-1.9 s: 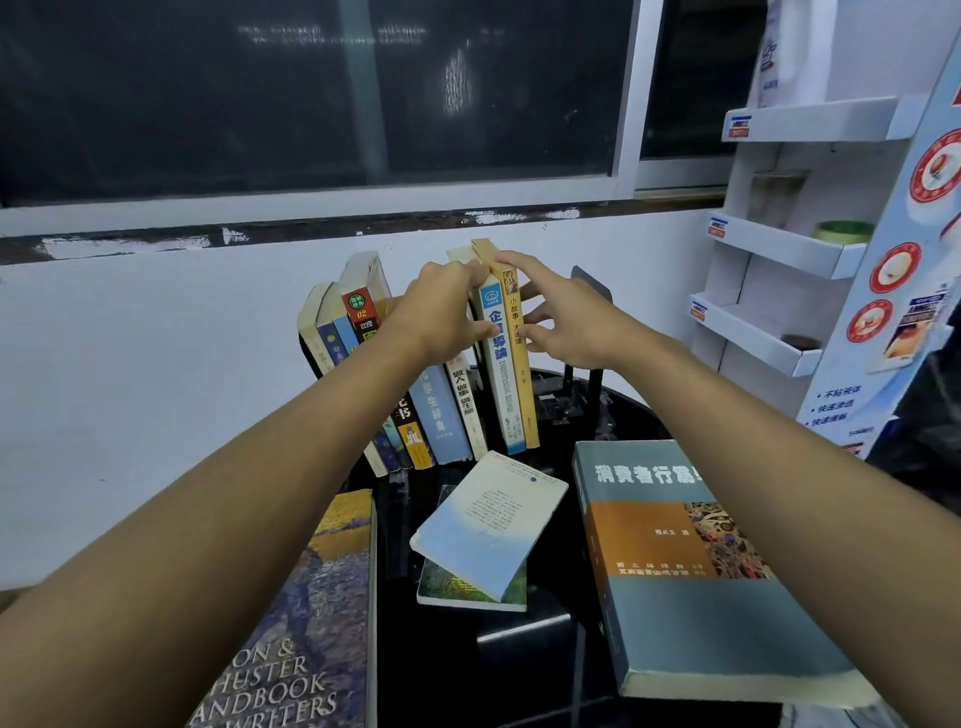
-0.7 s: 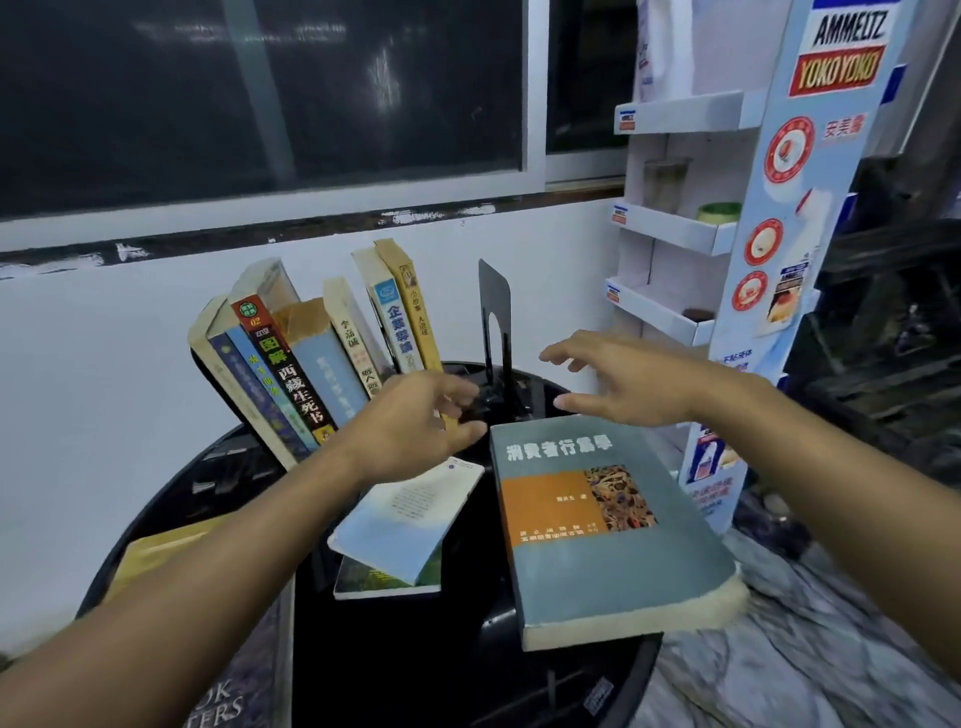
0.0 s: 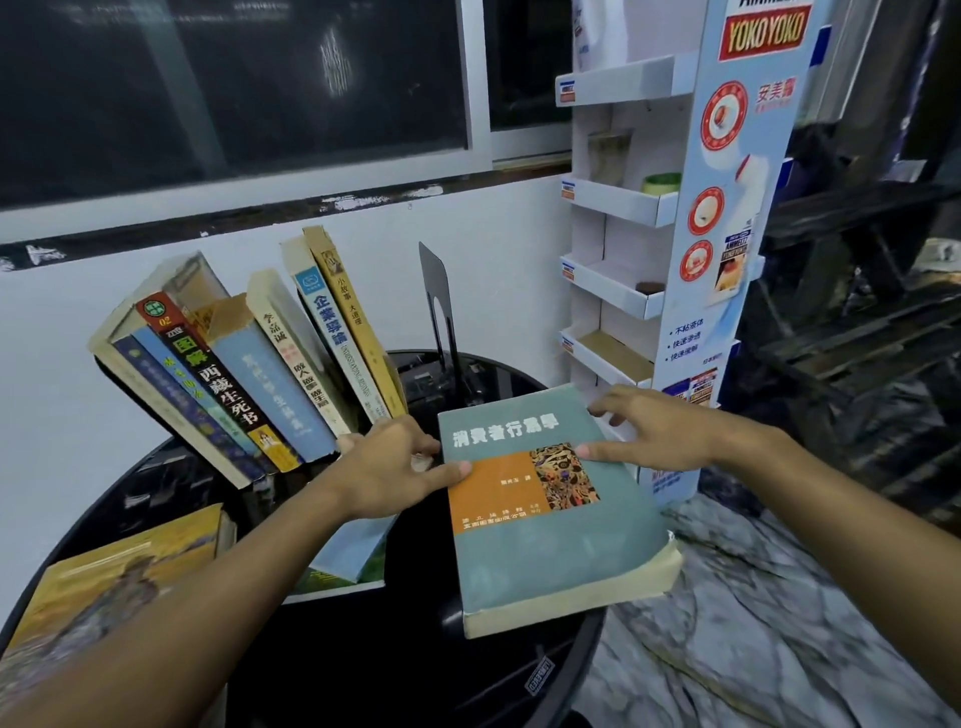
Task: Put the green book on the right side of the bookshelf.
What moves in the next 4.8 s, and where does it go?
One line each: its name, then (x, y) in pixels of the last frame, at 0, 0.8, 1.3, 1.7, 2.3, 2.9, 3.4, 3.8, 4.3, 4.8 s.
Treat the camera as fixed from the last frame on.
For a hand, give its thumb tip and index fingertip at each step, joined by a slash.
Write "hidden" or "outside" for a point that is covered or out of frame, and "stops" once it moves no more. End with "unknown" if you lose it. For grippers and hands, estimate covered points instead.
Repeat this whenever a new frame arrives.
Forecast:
thick gray-green book with orange band: (548, 507) (553, 495) (553, 488) (550, 449) (517, 390) (508, 391) (503, 404) (522, 409) (528, 405) (512, 402)
left hand: (469, 460)/(463, 456) (495, 442)/(484, 447) (494, 443)/(489, 453) (473, 411)/(480, 388) (438, 392)/(410, 303) (452, 412)/(421, 329) (470, 457)/(453, 364) (542, 484)/(497, 370) (562, 480)/(511, 383) (389, 337)/(361, 255)
right hand: (579, 450)/(578, 414) (590, 438)/(584, 436) (589, 441)/(585, 407) (592, 406)/(588, 350) (581, 370)/(596, 286) (528, 372)/(535, 262) (480, 399)/(496, 287) (528, 383)/(526, 294) (523, 349)/(538, 278) (508, 337)/(515, 271)

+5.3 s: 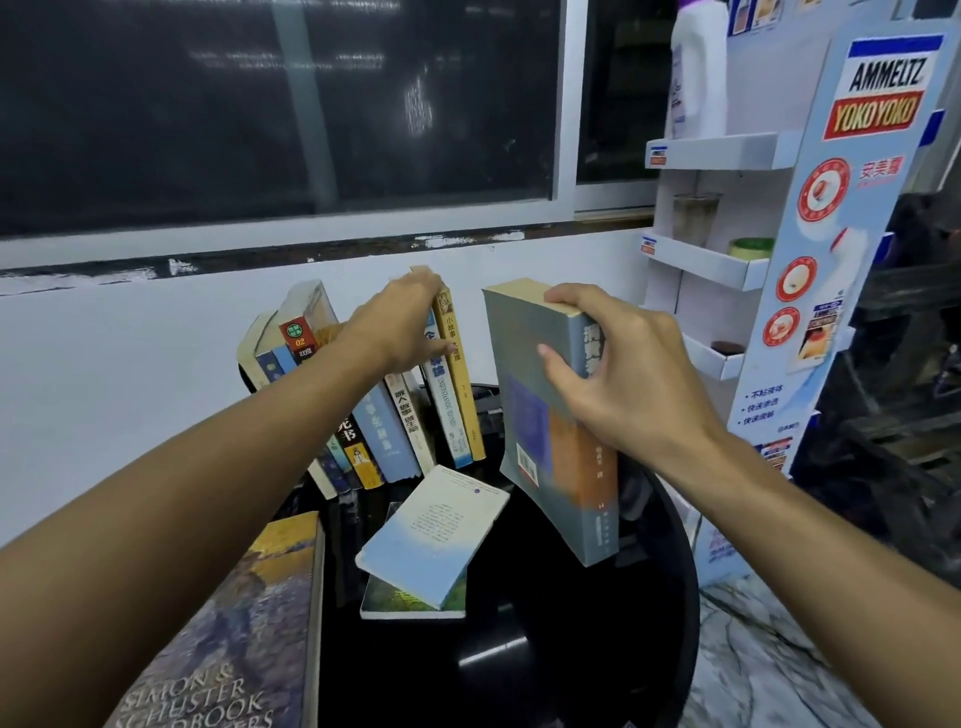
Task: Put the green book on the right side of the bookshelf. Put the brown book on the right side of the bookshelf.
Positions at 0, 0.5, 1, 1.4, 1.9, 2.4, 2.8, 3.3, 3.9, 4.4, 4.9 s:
thick gray-green book with orange band: (553, 417) (514, 385) (485, 354) (481, 361) (482, 365) stops
brown and yellow hardcover handbook: (240, 642) (240, 642) (240, 642) (240, 642) (240, 642) (240, 642) (240, 642) (240, 642) (240, 642) (202, 681) (197, 683)
left hand: (455, 346)/(444, 308) (449, 340)/(441, 314) (453, 343)/(436, 308) (453, 339)/(441, 308) (455, 337)/(442, 309) (453, 337)/(443, 307) (452, 338)/(441, 310) (435, 360)/(428, 303) (272, 534)/(273, 466) (172, 629)/(162, 582) (162, 625)/(85, 675)
right hand: (543, 345)/(548, 296) (496, 309)/(507, 264) (468, 300)/(481, 259) (469, 320)/(483, 280) (470, 300)/(473, 277) (473, 365)/(460, 289) (471, 360)/(460, 288) (455, 363)/(458, 285) (351, 510)/(350, 454) (286, 601)/(325, 551) (268, 597)/(323, 573)

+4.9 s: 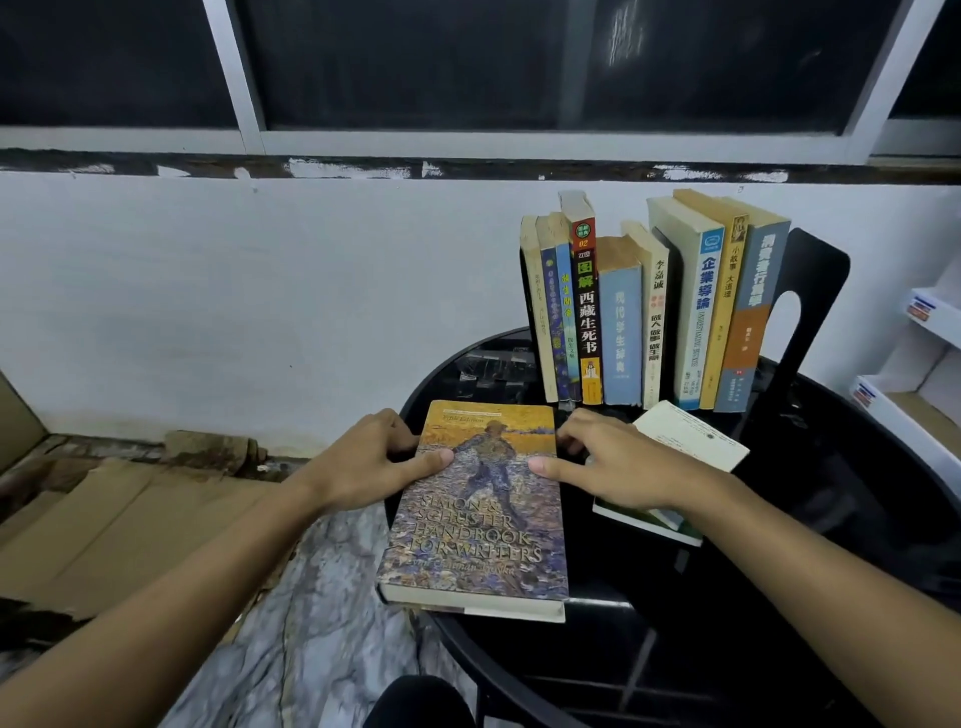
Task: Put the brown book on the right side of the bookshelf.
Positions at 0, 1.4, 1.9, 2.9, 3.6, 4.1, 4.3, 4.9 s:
brown and yellow hardcover handbook: (480, 506) (478, 389) (481, 392) (482, 410) (501, 398) (520, 403) (580, 400) (944, 443)
left hand: (454, 452)/(388, 470) (427, 397)/(399, 319) (431, 406)/(417, 344) (461, 459)/(457, 383) (515, 456)/(472, 360) (518, 440)/(489, 351) (502, 405)/(495, 328) (730, 323)/(744, 234)
right hand: (531, 461)/(558, 460) (531, 375)/(550, 304) (531, 382)/(533, 271) (493, 385)/(473, 317) (476, 375)/(502, 295) (517, 356)/(536, 292) (589, 347)/(612, 280) outside

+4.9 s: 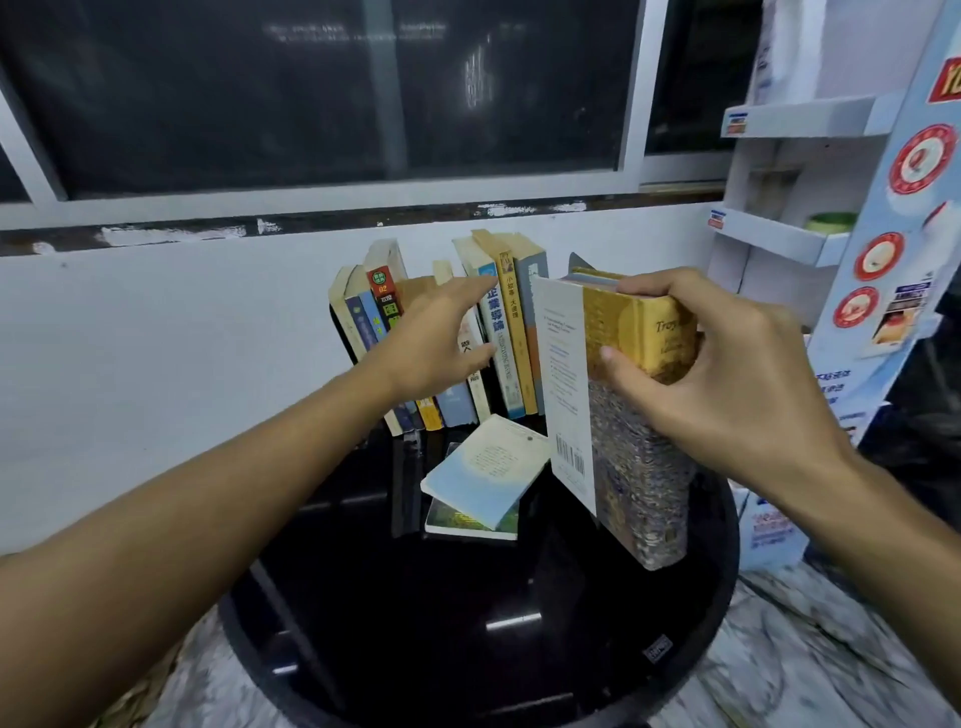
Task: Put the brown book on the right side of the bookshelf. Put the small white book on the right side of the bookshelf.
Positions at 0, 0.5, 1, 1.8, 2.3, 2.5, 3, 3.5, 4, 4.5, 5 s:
brown and yellow hardcover handbook: (619, 416) (676, 355) (620, 316) (566, 277) (557, 302) (557, 308) stops
left hand: (495, 344)/(493, 270) (534, 294)/(536, 263) (511, 272)/(522, 272) (507, 273)/(521, 260) (501, 275)/(515, 266) (506, 274)/(520, 260) (502, 272)/(510, 268) (517, 266)/(526, 255) (519, 274)/(527, 256) (502, 360)/(511, 321) (452, 465)/(437, 467)
right hand: (607, 355)/(618, 298) (637, 335)/(653, 286) (602, 284)/(615, 245) (556, 257)/(569, 215) (556, 292)/(569, 258) (555, 296)/(570, 263) (565, 316)/(557, 265) (561, 316)/(548, 262) (562, 314)/(546, 259) (573, 353)/(571, 302) (537, 466)/(548, 451)

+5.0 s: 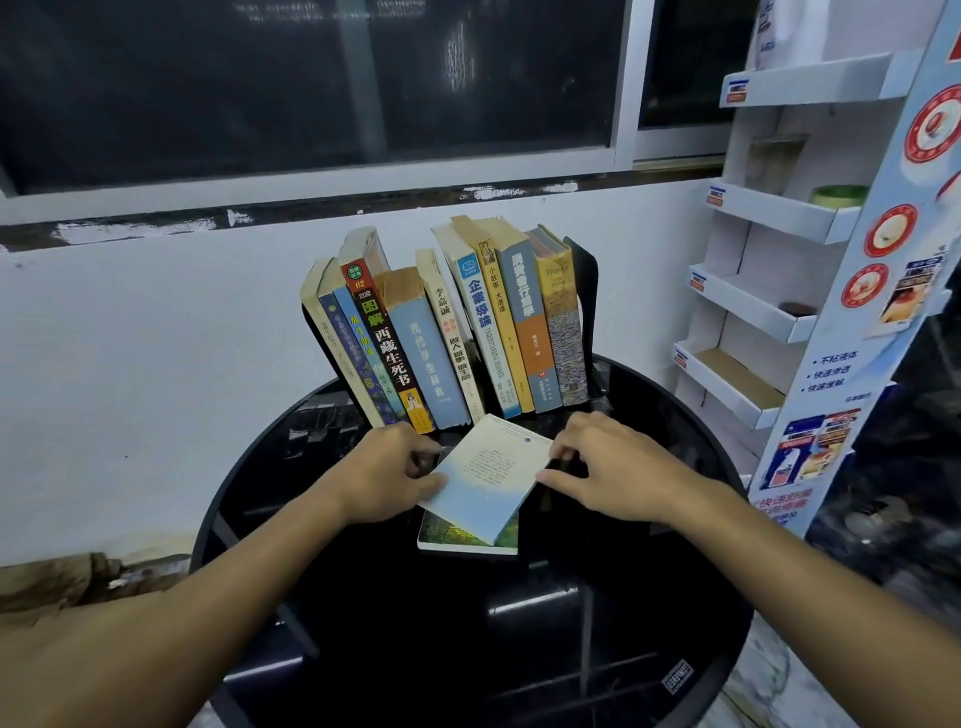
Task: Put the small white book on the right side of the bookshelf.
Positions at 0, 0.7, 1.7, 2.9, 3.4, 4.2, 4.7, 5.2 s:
small white and blue book: (486, 477) (486, 476) (489, 429) (489, 396) (477, 371) (467, 352) (467, 363) (470, 367)
left hand: (445, 474)/(428, 476) (455, 456)/(452, 464) (469, 415)/(466, 400) (447, 317)/(436, 286) (429, 316)/(424, 287) (430, 317)/(427, 276) stops
right hand: (537, 472)/(548, 455) (525, 453)/(543, 445) (506, 399)/(520, 344) (491, 360)/(484, 301) (480, 339)/(472, 291) (457, 347)/(451, 295) (458, 370)/(456, 323) (480, 383)/(449, 321)

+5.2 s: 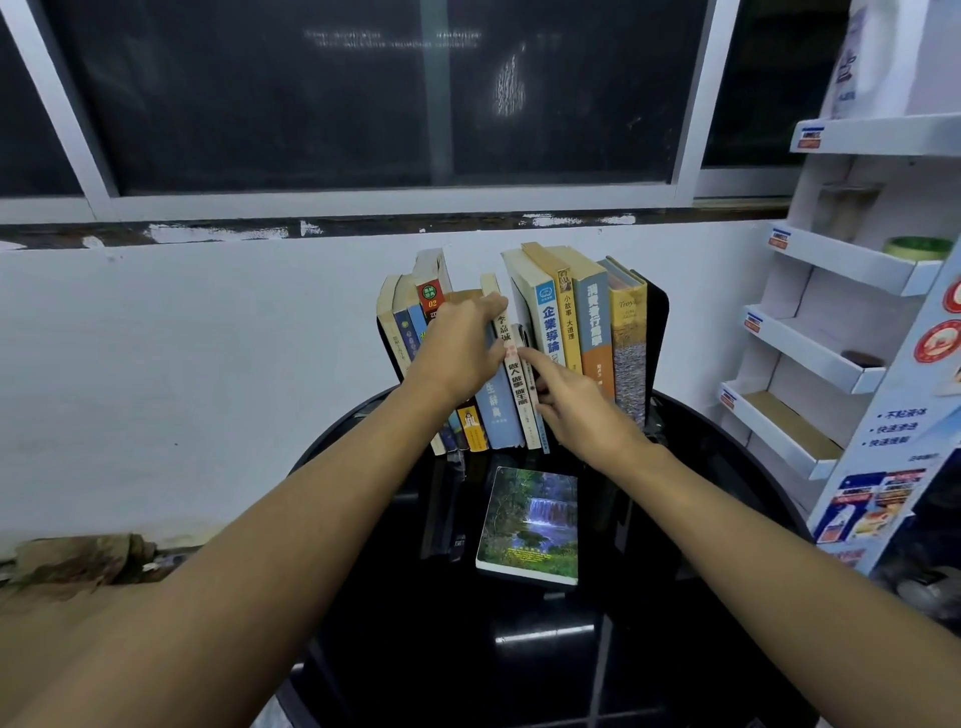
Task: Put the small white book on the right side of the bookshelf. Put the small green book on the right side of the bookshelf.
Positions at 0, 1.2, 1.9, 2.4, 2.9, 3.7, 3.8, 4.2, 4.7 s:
small green waterfall book: (530, 524) (530, 524) (534, 525) (533, 521) (532, 512) (541, 450) (542, 451) (560, 448) (571, 441)
left hand: (500, 339)/(501, 302) (498, 382)/(502, 353) (508, 500)/(492, 489) (506, 500)/(491, 482) (507, 492)/(477, 495) (535, 465)/(510, 394) (536, 465)/(512, 392) (539, 450)/(521, 373) (522, 351)/(513, 275)
right hand: (541, 407)/(519, 345) (548, 421)/(541, 390) (561, 529)/(579, 475) (551, 519)/(570, 469) (540, 515)/(552, 460) (538, 447)/(536, 367) (540, 444)/(534, 368) (558, 429)/(558, 374) (565, 414)/(566, 373)

